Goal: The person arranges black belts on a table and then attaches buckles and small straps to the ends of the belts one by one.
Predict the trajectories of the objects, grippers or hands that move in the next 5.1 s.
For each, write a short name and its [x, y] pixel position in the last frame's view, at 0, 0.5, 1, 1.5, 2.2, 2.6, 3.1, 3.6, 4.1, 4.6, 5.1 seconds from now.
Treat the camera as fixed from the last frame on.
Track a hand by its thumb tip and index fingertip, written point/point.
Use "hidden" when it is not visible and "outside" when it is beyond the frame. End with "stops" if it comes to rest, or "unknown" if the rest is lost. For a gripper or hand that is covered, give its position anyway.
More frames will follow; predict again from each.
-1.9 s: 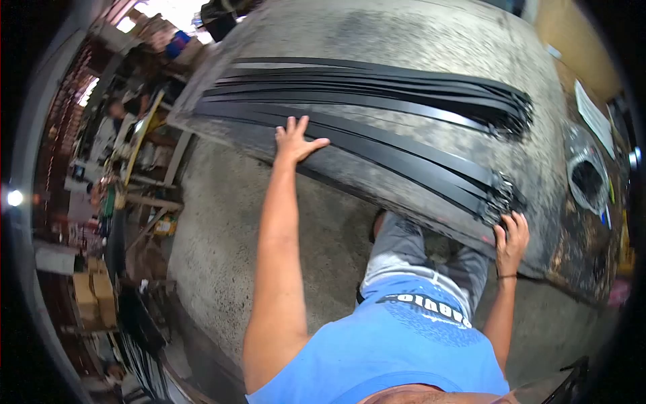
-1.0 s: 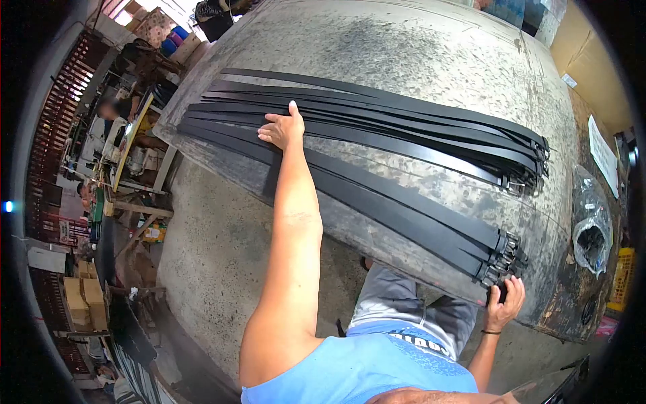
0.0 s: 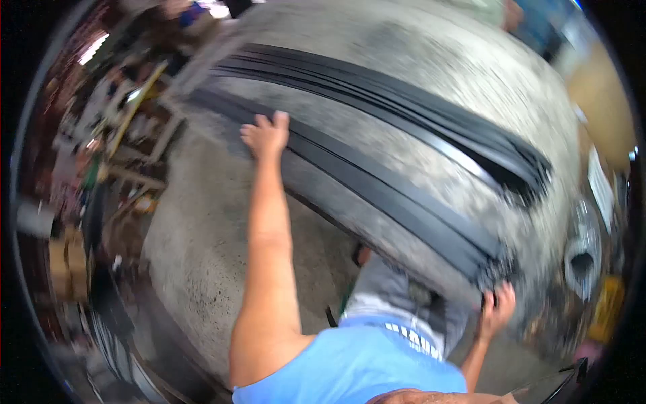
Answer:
small black hanger strap: hidden hidden hidden [583, 254] [515, 307] [510, 311] [504, 315] [499, 312] [502, 316] stops
left hand: [280, 115]/[255, 119] [351, 159]/[329, 131] [455, 247]/[452, 209] [452, 240]/[453, 211] [504, 315]/[515, 299] [492, 322]/[492, 321] [494, 320]/[499, 320] [495, 318]/[485, 323] [493, 325]/[487, 330] [500, 321]/[490, 327] [500, 319]/[488, 331]
right hand: [490, 294]/[497, 290] [500, 298]/[504, 296] [565, 295]/[567, 291] [586, 256]/[586, 248] [526, 306]/[521, 306] [508, 309]/[528, 285] [519, 315]/[523, 306] [521, 310]/[510, 304] [528, 305]/[513, 301] [509, 315]/[501, 319] [511, 312]/[502, 317]

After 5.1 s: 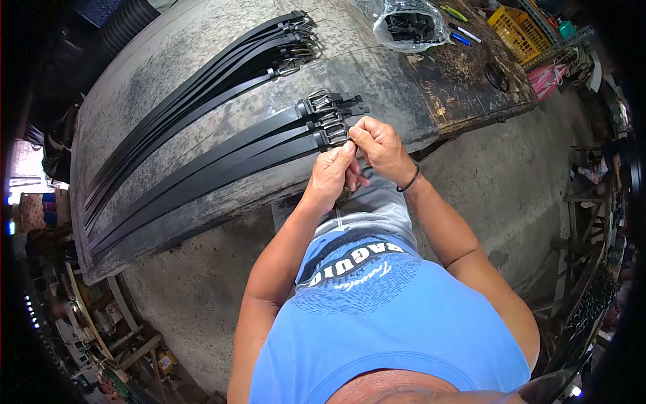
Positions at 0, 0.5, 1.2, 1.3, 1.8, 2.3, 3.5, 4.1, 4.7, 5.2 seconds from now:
small black hanger strap: [352, 144] [346, 150] [355, 144] [348, 148] [362, 151] [358, 159] [359, 143] [358, 157] [363, 146] [354, 139]
left hand: [350, 146]/[359, 166] [347, 158]/[352, 174] [350, 168]/[355, 185] [345, 167]/[350, 184] [357, 172]/[361, 188] [355, 171]/[357, 187] [341, 155]/[342, 161] [333, 158]/[340, 172] [345, 154]/[347, 159] [323, 148]/[336, 147]
right hand: [351, 130]/[354, 142] [354, 131]/[350, 133] [391, 92]/[384, 104] [405, 91]/[399, 102] [366, 119]/[369, 138] [356, 134]/[361, 134] [371, 130]/[377, 125] [372, 148]/[370, 149] [372, 136]/[369, 138] [375, 126]/[367, 130]

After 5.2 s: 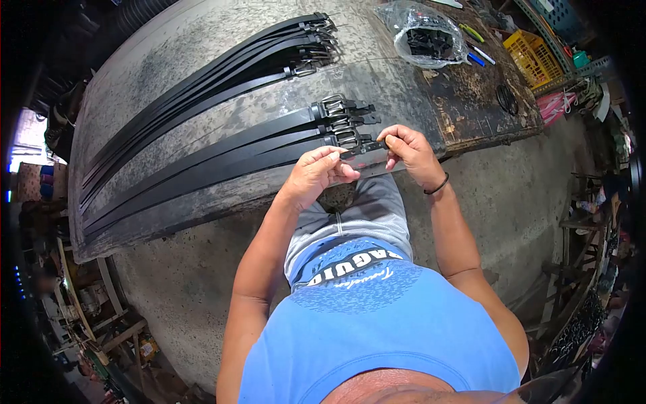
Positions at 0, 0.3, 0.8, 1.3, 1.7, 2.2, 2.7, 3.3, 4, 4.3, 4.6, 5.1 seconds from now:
black belt with metal buckle: [180, 116] [180, 116] [180, 116] [176, 129] [186, 139] [192, 161] [197, 160] [197, 196] [203, 184] [207, 178] stops
small black hanger strap: [365, 147] [365, 144] [407, 111] [408, 110] [403, 124] [351, 100] [342, 173] [352, 165] [353, 157] [346, 159] [358, 147] [366, 146]
left hand: [335, 153]/[347, 153] [340, 144]/[345, 152] [311, 87]/[300, 81] [301, 94]/[285, 84] [304, 130]/[290, 100] [343, 175]/[333, 141] [310, 194]/[320, 171] [337, 182]/[329, 187] [335, 167]/[337, 155] [338, 162]/[343, 144] [349, 180]/[345, 170] [355, 163]/[350, 156]
right hand: [388, 138]/[380, 141] [384, 140]/[376, 139] [414, 123]/[406, 122] [414, 122]/[410, 116] [406, 116]/[400, 119] [361, 119]/[355, 130] [362, 169]/[359, 168] [355, 165]/[351, 155] [364, 155]/[366, 156] [352, 171]/[357, 165] [380, 141]/[363, 146] [367, 142]/[366, 151]

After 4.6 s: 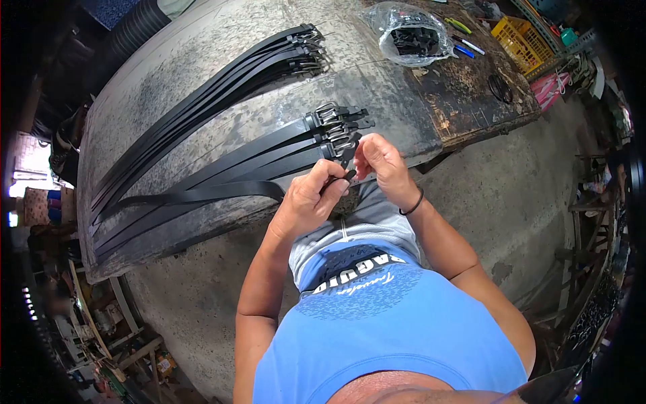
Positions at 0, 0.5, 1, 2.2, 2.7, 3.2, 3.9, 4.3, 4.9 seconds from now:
small black hanger strap: [349, 151] [356, 150] [361, 145] [363, 141] [367, 134] [370, 139] [372, 138] stops
left hand: [344, 184]/[339, 176] [348, 168]/[342, 162] [355, 168]/[345, 160] [360, 169]/[342, 133] [354, 169]/[330, 137] [353, 173]/[333, 141] [360, 175]/[342, 147] [358, 174]/[341, 146] [356, 169]/[336, 141]
right hand: [369, 144]/[355, 151] [357, 146]/[358, 155] [364, 136]/[362, 148] [381, 127]/[371, 132] [401, 117]/[372, 124] [381, 126]/[375, 135] [392, 117]/[382, 118] [394, 107]/[386, 124] [369, 136]/[369, 137]

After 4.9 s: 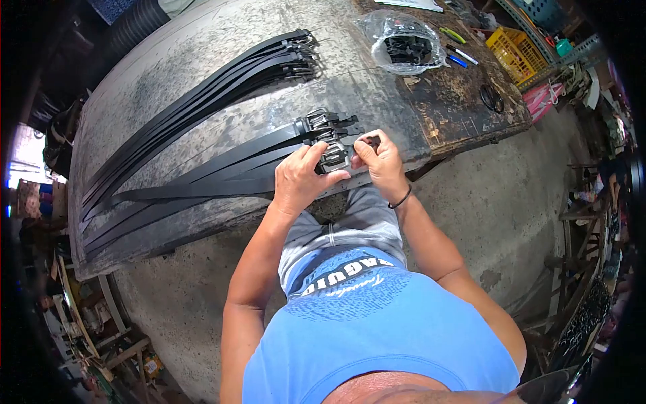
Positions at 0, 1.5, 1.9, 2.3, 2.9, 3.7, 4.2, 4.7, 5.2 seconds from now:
black belt with metal buckle: [205, 189] [216, 178] [214, 179] [208, 182] stops
small black hanger strap: [365, 143] [375, 121] [361, 129] [353, 132] hidden hidden hidden hidden hidden
small black hanger strap: hidden hidden hidden hidden hidden [427, 76] [354, 146] [352, 153] [351, 160]
left hand: [343, 175]/[324, 146] [208, 192]/[195, 170] [213, 190]/[196, 169] [293, 163]/[278, 140] [286, 154]/[278, 138] [285, 153]/[281, 141] [349, 157]/[354, 171] [351, 179]/[361, 179] [338, 172]/[355, 170]
right hand: [357, 142]/[358, 143] [367, 121]/[365, 119] [347, 132]/[349, 130] [344, 134]/[348, 131] [419, 52]/[413, 47] [423, 73]/[423, 84] [357, 131]/[357, 148] [327, 155]/[330, 123] [368, 138]/[363, 136]

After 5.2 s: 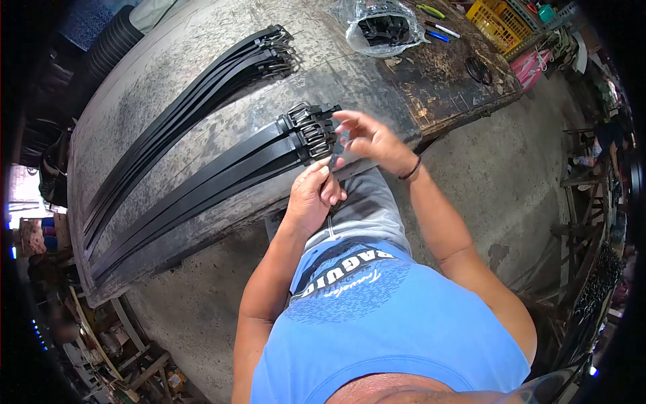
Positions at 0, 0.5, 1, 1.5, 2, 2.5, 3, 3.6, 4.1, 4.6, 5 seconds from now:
small black hanger strap: [336, 153] [335, 161] [334, 166] [336, 158] [349, 147] [365, 112] [474, 131] [459, 101] [366, 96] stops
black belt with metal buckle: hidden hidden hidden hidden hidden hidden hidden hidden hidden [154, 132] [162, 121]
left hand: [325, 167]/[341, 162] [325, 164]/[338, 169] [331, 168]/[336, 180] [334, 175]/[337, 190] [347, 170]/[352, 187] [331, 191]/[334, 202] [316, 190]/[314, 200] [374, 188]/[357, 187] [268, 81]/[258, 82] [268, 47]/[257, 54] [272, 53]/[255, 42]
right hand: [351, 128]/[345, 126] [331, 120]/[342, 140] [325, 142]/[331, 156] [345, 127]/[346, 139] [357, 114]/[357, 127] [383, 102]/[387, 104] [475, 130]/[473, 139] [456, 110]/[453, 116] [383, 102]/[380, 103] stops

